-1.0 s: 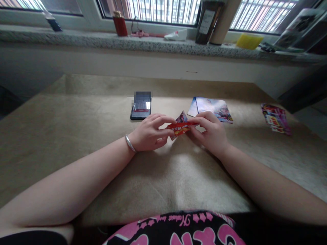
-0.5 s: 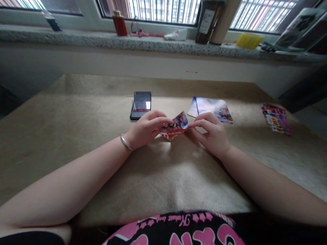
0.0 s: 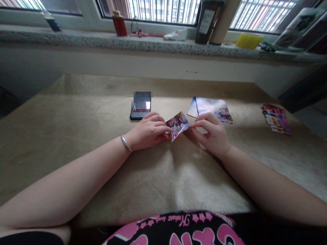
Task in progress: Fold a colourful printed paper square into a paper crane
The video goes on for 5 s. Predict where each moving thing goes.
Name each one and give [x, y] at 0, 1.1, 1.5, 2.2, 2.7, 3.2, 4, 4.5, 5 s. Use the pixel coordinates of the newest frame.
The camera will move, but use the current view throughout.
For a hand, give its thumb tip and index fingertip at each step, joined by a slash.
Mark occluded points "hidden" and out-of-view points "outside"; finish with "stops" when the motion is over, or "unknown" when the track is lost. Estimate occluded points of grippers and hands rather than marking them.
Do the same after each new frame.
colourful printed paper square: [176, 127] [172, 127] stops
left hand: [170, 137]/[173, 133] [169, 139]/[172, 135] [172, 143]/[176, 135] [172, 144]/[175, 141] stops
right hand: [193, 127]/[190, 129] [188, 134]/[186, 136] [184, 134]/[181, 135] [181, 135]/[179, 135] [182, 132]/[179, 134] [182, 130]/[179, 131] [184, 122]/[182, 122] [185, 119]/[183, 118] [184, 119]/[189, 116]

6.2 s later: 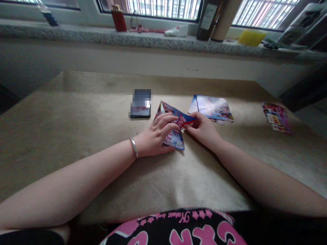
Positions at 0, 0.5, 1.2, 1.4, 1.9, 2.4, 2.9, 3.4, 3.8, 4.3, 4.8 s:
colourful printed paper square: [174, 127] [174, 130] [173, 129] [173, 129] [172, 128] [171, 128] [173, 125] [173, 120] [176, 117] [178, 115] [180, 118]
left hand: [176, 148]/[179, 130] [173, 157]/[179, 114] [174, 152]/[178, 113] [175, 143]/[178, 111] [176, 136]/[179, 113] [177, 133]/[175, 127] [178, 131]/[178, 129] [177, 128]/[181, 130] [177, 127]/[179, 126] stops
right hand: [184, 126]/[187, 122] [183, 131]/[185, 124] [183, 127]/[183, 125] [182, 130]/[181, 128] [182, 130]/[179, 129] [180, 134]/[179, 129] [181, 130]/[181, 130] [185, 129]/[183, 128] [187, 128]/[184, 128] [186, 129]/[184, 126] [188, 129]/[186, 128]

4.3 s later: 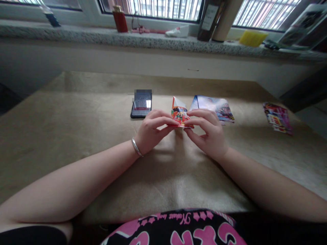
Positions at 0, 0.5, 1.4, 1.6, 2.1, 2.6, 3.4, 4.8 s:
colourful printed paper square: [179, 115] [182, 118] [182, 119] [182, 120] [182, 122] [182, 121] [182, 121] [182, 125]

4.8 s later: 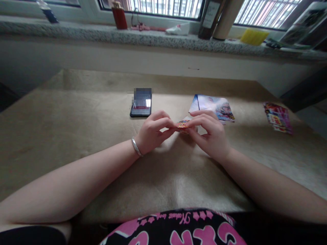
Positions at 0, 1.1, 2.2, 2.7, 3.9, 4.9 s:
left hand: [178, 129]/[176, 129] [179, 132]/[177, 131] [178, 132]/[175, 133] [178, 130]/[176, 130] [169, 126]/[171, 126] [171, 137]/[178, 126]

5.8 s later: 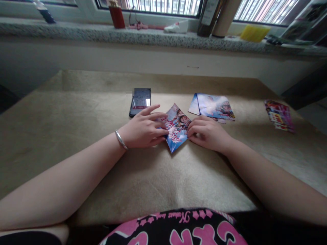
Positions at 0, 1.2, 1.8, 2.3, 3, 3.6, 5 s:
left hand: [165, 137]/[169, 135] [170, 145]/[176, 139] [172, 141]/[179, 138] [171, 142]/[178, 138] [172, 143]/[179, 137] [172, 143]/[179, 138] [172, 129]/[172, 124]
right hand: [190, 136]/[189, 138] [185, 129]/[184, 129] [187, 122]/[186, 121] [186, 124]/[188, 123] [186, 120]/[188, 114] [183, 124]/[187, 125] [181, 131]/[177, 127]

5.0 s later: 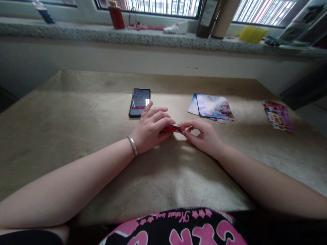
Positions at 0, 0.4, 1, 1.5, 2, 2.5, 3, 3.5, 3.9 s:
colourful printed paper square: [171, 128] [172, 128] [178, 117] [179, 116] [180, 118] [180, 119] [181, 120] stops
left hand: [173, 131]/[173, 125] [176, 133]/[174, 125] [174, 124]/[174, 123] [174, 126]/[173, 125] [174, 124]/[172, 126] [173, 126]/[173, 127] [173, 127]/[173, 129] [172, 128]/[176, 128] [176, 129]/[174, 131]
right hand: [183, 132]/[178, 129] [181, 133]/[181, 130] [187, 126]/[185, 124] [187, 127]/[184, 125] [188, 127]/[186, 128] [187, 127]/[184, 128] [186, 128]/[185, 130] [186, 128]/[185, 131] [185, 131]/[185, 132]

